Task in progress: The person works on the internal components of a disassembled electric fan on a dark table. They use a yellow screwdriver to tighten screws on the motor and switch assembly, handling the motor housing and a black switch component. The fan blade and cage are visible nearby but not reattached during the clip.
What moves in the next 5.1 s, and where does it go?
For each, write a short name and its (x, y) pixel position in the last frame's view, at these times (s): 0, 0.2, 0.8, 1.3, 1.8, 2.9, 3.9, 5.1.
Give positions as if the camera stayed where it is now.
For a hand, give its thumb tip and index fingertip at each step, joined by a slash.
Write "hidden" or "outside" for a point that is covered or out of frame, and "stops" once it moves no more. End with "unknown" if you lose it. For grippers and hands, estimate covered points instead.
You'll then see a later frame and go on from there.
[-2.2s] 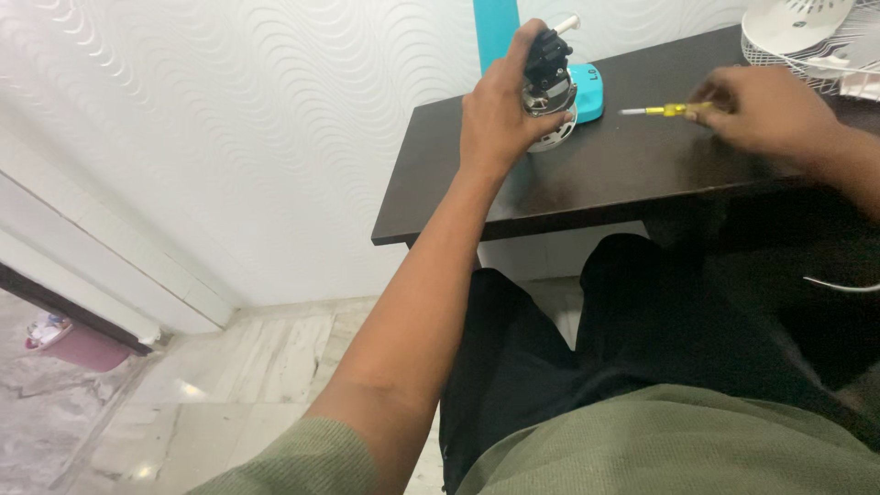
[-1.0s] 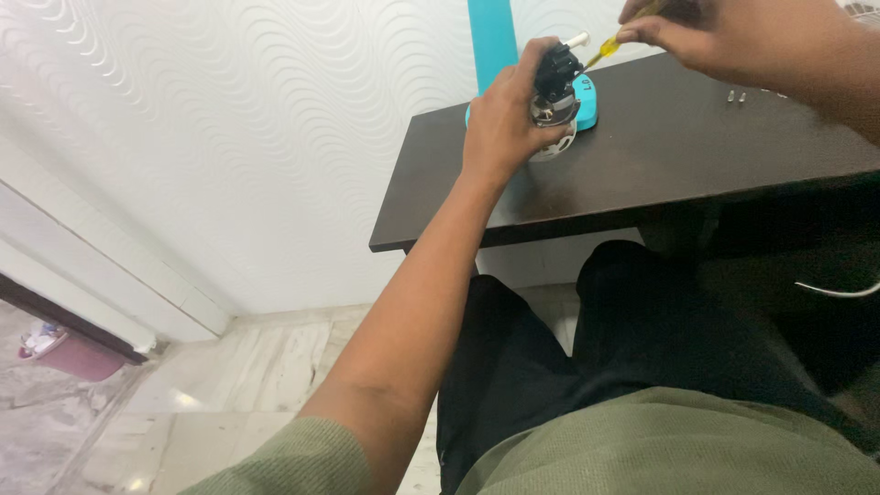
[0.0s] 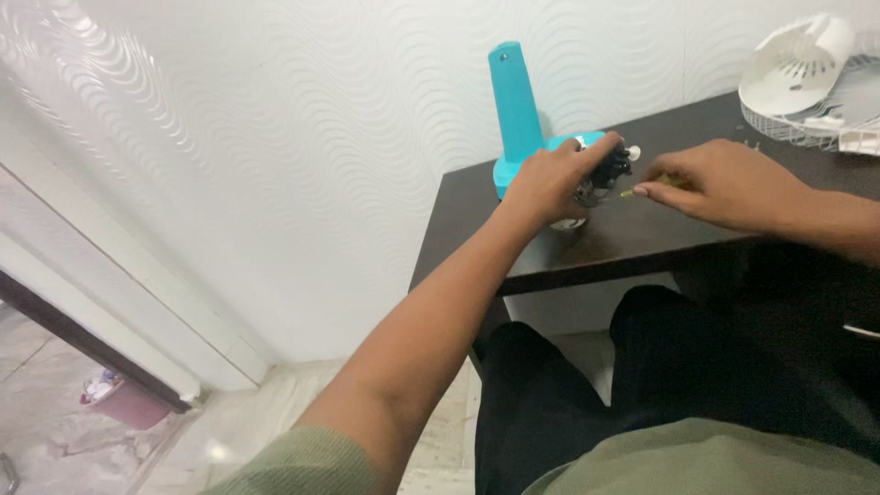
yellow screwdriver: (646, 186) (669, 186) (665, 165) (658, 165) (652, 168) (652, 161) stops
left hand: (583, 212)/(619, 131) (579, 214)/(614, 143) (575, 220)/(610, 146) (580, 213)/(609, 147) (575, 216)/(609, 146) (576, 214)/(610, 138) stops
right hand: (647, 197)/(657, 184) (662, 201)/(671, 178) (665, 181)/(672, 166) (664, 181)/(669, 163) (655, 181)/(663, 166) (655, 175)/(663, 155) (650, 175)/(669, 157) (645, 174)/(660, 156)

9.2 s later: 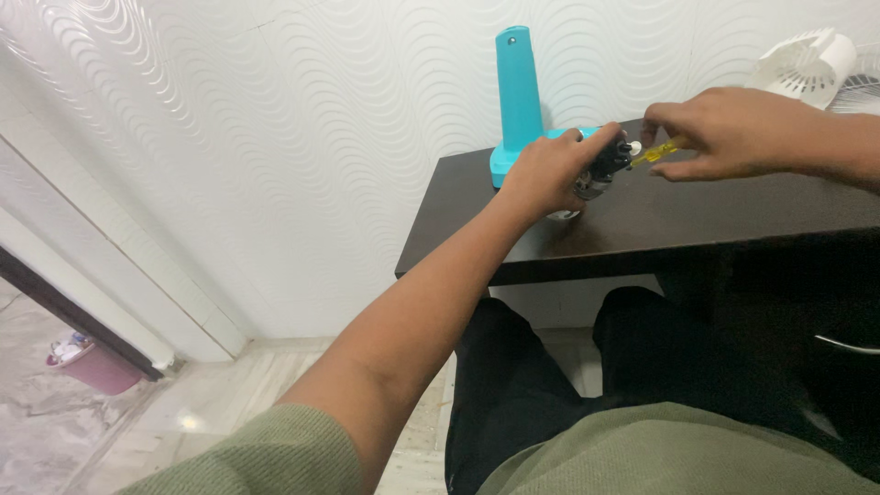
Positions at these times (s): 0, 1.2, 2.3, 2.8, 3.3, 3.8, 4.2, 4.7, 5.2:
yellow screwdriver: (656, 153) (660, 159) (651, 160) (661, 160) (677, 162) (691, 162) (695, 177) (724, 188) (723, 199)
left hand: (580, 204)/(620, 125) (585, 201)/(622, 127) (584, 202)/(618, 128) (593, 197)/(621, 133) (588, 203)/(627, 139) (593, 199)/(631, 147) (598, 201)/(629, 133) (596, 192)/(625, 125) (593, 189)/(621, 129)
right hand: (659, 171)/(666, 141) (660, 170)/(662, 143) (654, 175)/(658, 154) (657, 180)/(650, 163) (645, 174)/(655, 163) (647, 175)/(662, 174) (670, 182)/(676, 186) (725, 193)/(743, 179) (745, 160)/(765, 155)

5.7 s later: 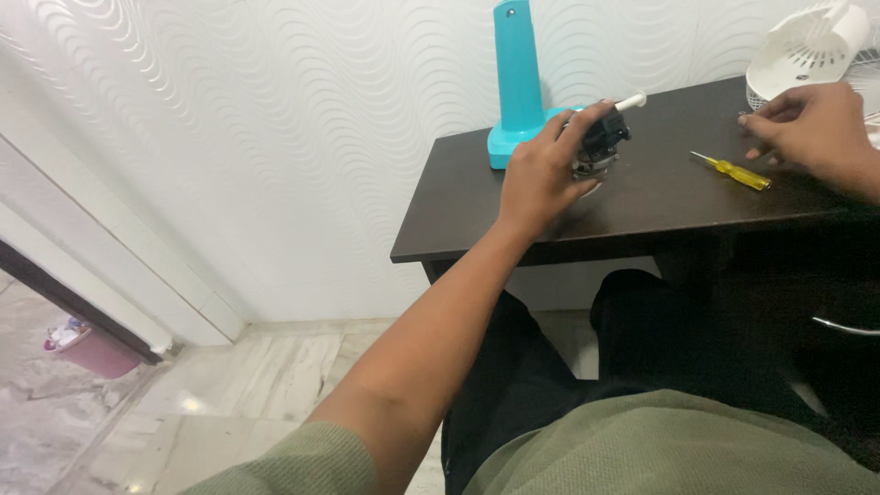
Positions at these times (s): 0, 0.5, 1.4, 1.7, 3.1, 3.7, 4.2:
fan motor assembly with black gearbox: (595, 147) (588, 150) (614, 145) (608, 138) (607, 138) (607, 141) (604, 144)
yellow screwdriver: (732, 170) (732, 170) (732, 170) (732, 170) hidden (721, 167) (690, 118)
small metal screw: (741, 117) (658, 138) (625, 157) (642, 144) (623, 125) hidden hidden
left hand: (603, 178)/(603, 104) (614, 175)/(581, 104) (611, 180)/(641, 97) (603, 177)/(635, 92) (604, 174)/(635, 97) (598, 178)/(639, 100) (593, 184)/(641, 103)
right hand: (750, 123)/(761, 124) (669, 145)/(676, 137) (636, 166)/(637, 155) (648, 150)/(650, 143) (633, 137)/(628, 121) (732, 173)/(746, 163) (707, 133)/(696, 113)

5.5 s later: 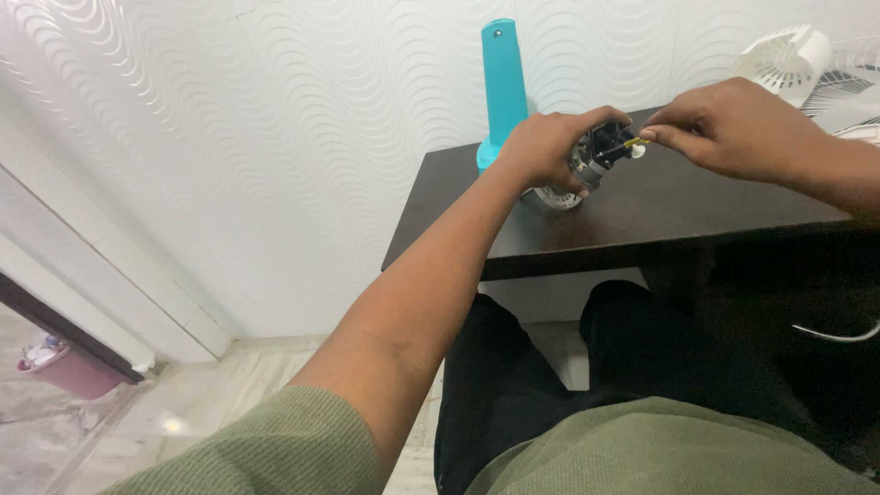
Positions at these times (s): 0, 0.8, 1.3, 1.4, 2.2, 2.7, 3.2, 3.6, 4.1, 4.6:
right hand: (656, 142)/(659, 129) (660, 135)/(676, 115) (654, 135)/(668, 109) (659, 139)/(665, 112) (655, 139)/(655, 111) (656, 137)/(663, 115) (646, 141)/(664, 121) (649, 142)/(664, 123) (647, 148)/(659, 124) (656, 140)/(648, 119)

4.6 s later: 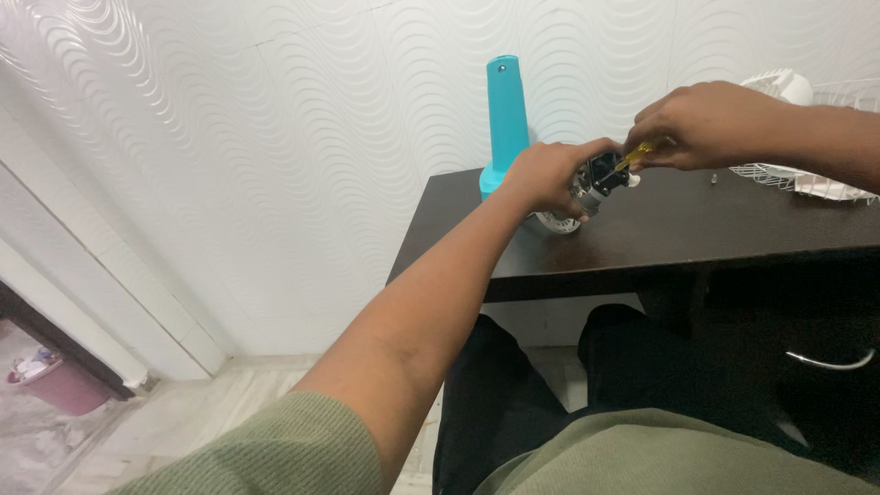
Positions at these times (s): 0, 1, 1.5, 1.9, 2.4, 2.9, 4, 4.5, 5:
fan motor assembly with black gearbox: (588, 186) (588, 185) (585, 188) (583, 190) (584, 192) (584, 190) (573, 191) (570, 193) (564, 191)
yellow screwdriver: (635, 155) (629, 166) (633, 171) (626, 179) (629, 180) (631, 187) (687, 217) (687, 217) hidden
left hand: (581, 224)/(620, 151) (580, 223)/(619, 154) (576, 223)/(585, 166) (573, 224)/(579, 176) (575, 224)/(582, 176) (574, 227)/(584, 165) (576, 212)/(570, 131) (573, 229)/(557, 136) (568, 216)/(552, 161)
right hand: (645, 167)/(638, 148) (631, 170)/(648, 163) (643, 184)/(624, 165) (635, 191)/(620, 174) (634, 186)/(625, 175) (631, 197)/(634, 183) (586, 226)/(621, 143) (575, 211)/(579, 155) (597, 206)/(582, 154)

